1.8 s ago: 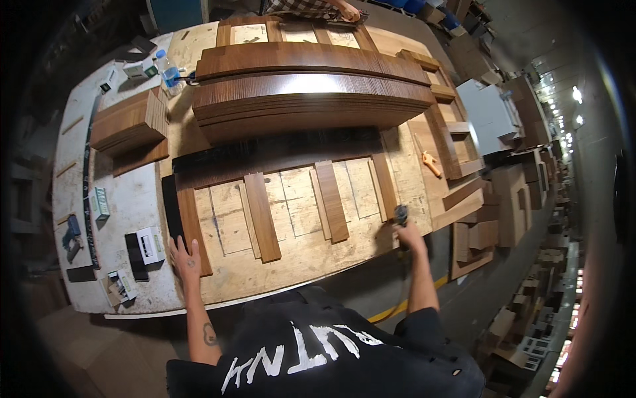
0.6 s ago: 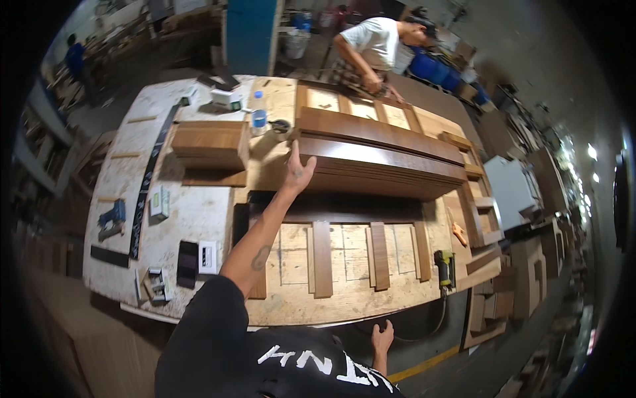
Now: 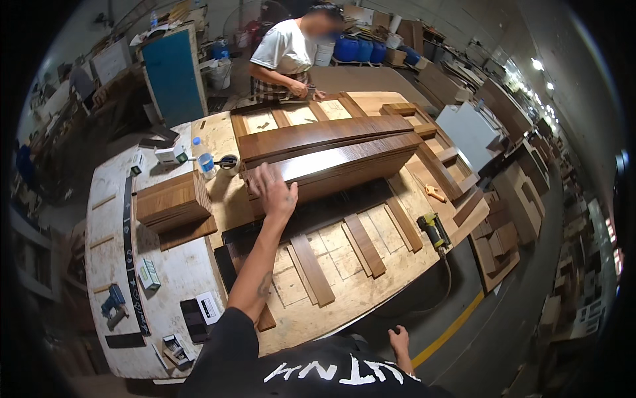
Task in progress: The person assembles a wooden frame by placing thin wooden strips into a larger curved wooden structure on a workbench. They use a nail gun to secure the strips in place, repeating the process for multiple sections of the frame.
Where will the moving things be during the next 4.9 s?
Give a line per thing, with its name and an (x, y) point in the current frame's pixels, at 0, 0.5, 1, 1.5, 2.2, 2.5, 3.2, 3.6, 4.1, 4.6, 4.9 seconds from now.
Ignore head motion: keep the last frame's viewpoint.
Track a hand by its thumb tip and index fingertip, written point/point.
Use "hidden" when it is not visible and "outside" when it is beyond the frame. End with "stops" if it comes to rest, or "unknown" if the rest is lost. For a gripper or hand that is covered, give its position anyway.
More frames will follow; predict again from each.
long brown wooden plank: (343, 156) (361, 177) (359, 312) (356, 299) (361, 292) (361, 289) (366, 286) (365, 287) (361, 289) (357, 291) (355, 294)
left hand: (292, 185)/(273, 163) (296, 221)/(293, 202) (297, 338)/(299, 315) (303, 333)/(297, 315) (363, 303)/(357, 286) (398, 280)/(393, 260) (396, 276)/(392, 260) (396, 276)/(392, 259) (399, 275)/(393, 259) (400, 275)/(394, 258) (411, 268)/(405, 249)
right hand: (389, 331)/(398, 326) (381, 329)/(385, 327) (406, 295)/(396, 287) (386, 287)/(384, 292) (419, 265)/(422, 258) (415, 258)/(410, 249) (418, 257)/(406, 250) stops

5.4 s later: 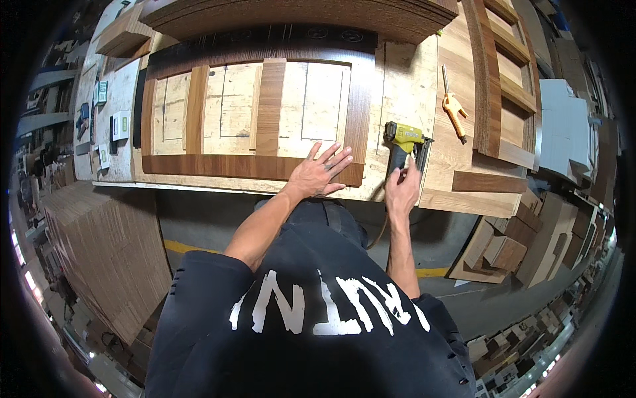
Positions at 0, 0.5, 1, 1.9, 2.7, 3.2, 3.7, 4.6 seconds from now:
yellow and black nail gun: (405, 149) (408, 167) (383, 177) (382, 175) (378, 174) (376, 177) (360, 179) (299, 158)
long brown wooden plank: (246, 167) (247, 166) (246, 166) (245, 166) (245, 164) (243, 164) (238, 164) (233, 166)
right hand: (392, 171)/(407, 156) (395, 179)/(405, 165) (384, 189)/(387, 178) (385, 188)/(387, 178) (382, 184)/(382, 176) (380, 187)/(381, 180) (362, 193)/(369, 189) (297, 173)/(309, 165)

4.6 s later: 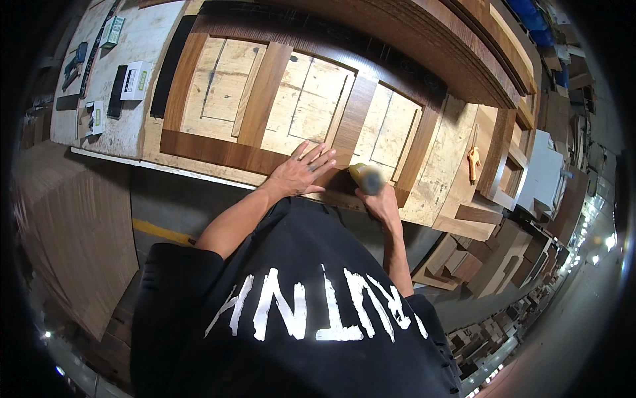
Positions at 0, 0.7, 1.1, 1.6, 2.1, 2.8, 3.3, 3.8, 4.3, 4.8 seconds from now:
yellow and black nail gun: (367, 179) (362, 191) (360, 189) (353, 185) (360, 195) (336, 188) (297, 167) (279, 173) (281, 171) (273, 162)
left hand: (322, 191)/(335, 161) (321, 193)/(336, 163) (319, 193)/(335, 160) (319, 184)/(333, 154) (289, 179)/(293, 138) (250, 174)/(268, 143) (252, 178)/(265, 142) (251, 168)/(260, 137) (249, 158)/(254, 127) (243, 147)/(250, 120)
right hand: (358, 191)/(366, 184) (358, 202)/(362, 191) (358, 200)/(362, 187) (353, 195)/(355, 179) (360, 208)/(361, 193) (335, 200)/(339, 189) (292, 180)/(295, 167) (282, 187)/(284, 166) (281, 185)/(289, 163) (270, 176)/(275, 158)

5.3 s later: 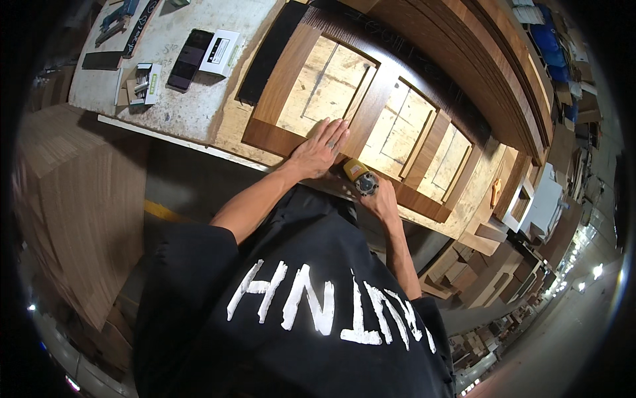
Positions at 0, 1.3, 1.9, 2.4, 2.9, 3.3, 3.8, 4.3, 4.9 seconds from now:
yellow and black nail gun: (361, 177) (248, 134) (214, 110) (212, 116) (196, 101) (197, 103) (186, 105) (260, 150) (479, 224)
long brown wooden plank: (358, 177) (355, 172) (350, 170) (347, 170) (350, 170) (350, 170) (350, 170) (356, 172) (359, 175)
left hand: (329, 157)/(345, 129) (261, 147)/(258, 112) (260, 143)/(260, 113) (260, 147)/(258, 117) (259, 142)/(259, 117) (263, 147)/(260, 116) (264, 146)/(260, 115) (264, 152)/(259, 114) (338, 117)/(324, 91)
right hand: (358, 189)/(363, 173) (301, 156)/(311, 151) (288, 148)/(290, 134) (283, 165)/(292, 152) (281, 159)/(289, 142) (282, 158)/(291, 141) (280, 155)/(286, 138) (316, 188)/(327, 173) (447, 212)/(454, 211)

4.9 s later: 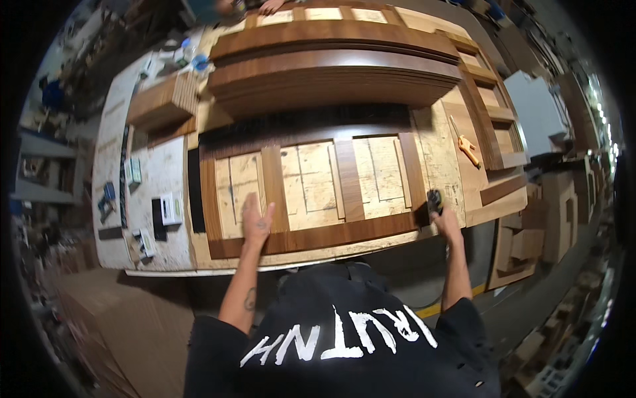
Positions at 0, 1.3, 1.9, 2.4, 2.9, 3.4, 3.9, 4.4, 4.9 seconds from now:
yellow and black nail gun: (434, 204) (456, 192) (456, 192) (456, 192) (456, 192) (456, 192) (456, 192) (456, 192) (470, 172)
long brown wooden plank: (318, 238) (309, 250) (305, 138) (310, 226) (317, 238) (314, 238) (316, 239) (324, 237) (321, 241)
brown wooden frame with crosspieces: (311, 186) (308, 187) (297, 144) (316, 184) (313, 185) (311, 184) (312, 185) (318, 181) (311, 187)
left hand: (270, 206)/(251, 193) (277, 168)/(262, 168) (275, 141)/(250, 140) (244, 247)/(256, 222) (268, 237)/(278, 233) (268, 236)/(271, 247) (271, 237)/(274, 246) (292, 225)/(280, 222) (349, 156)/(330, 142)
right hand: (432, 213)/(440, 206) (420, 159)/(436, 156) (477, 159)/(470, 142) (475, 174)/(457, 166) (429, 179)/(426, 173) (413, 181)/(422, 172) (406, 187)/(419, 173) (408, 184)/(420, 179) (432, 197)/(439, 178)

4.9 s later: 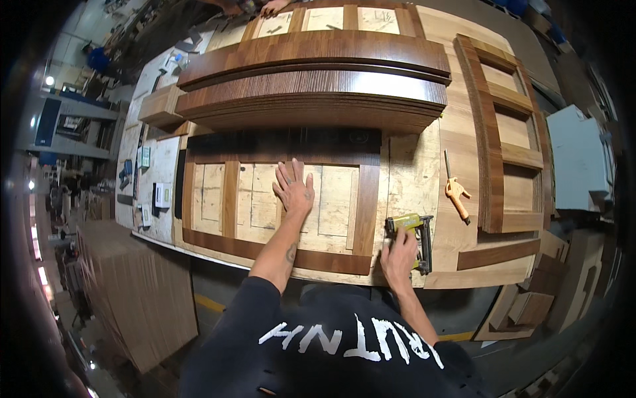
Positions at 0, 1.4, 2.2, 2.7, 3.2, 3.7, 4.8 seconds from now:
yellow and black nail gun: (409, 239) (381, 160) (374, 160) (369, 159) (376, 207) (374, 270) (369, 267)
right hand: (387, 244)/(401, 224) (410, 191)/(411, 181) (406, 190)/(404, 179) (400, 184)/(403, 181) (403, 229)/(403, 221) (394, 286)/(396, 275) (391, 283)/(392, 270)

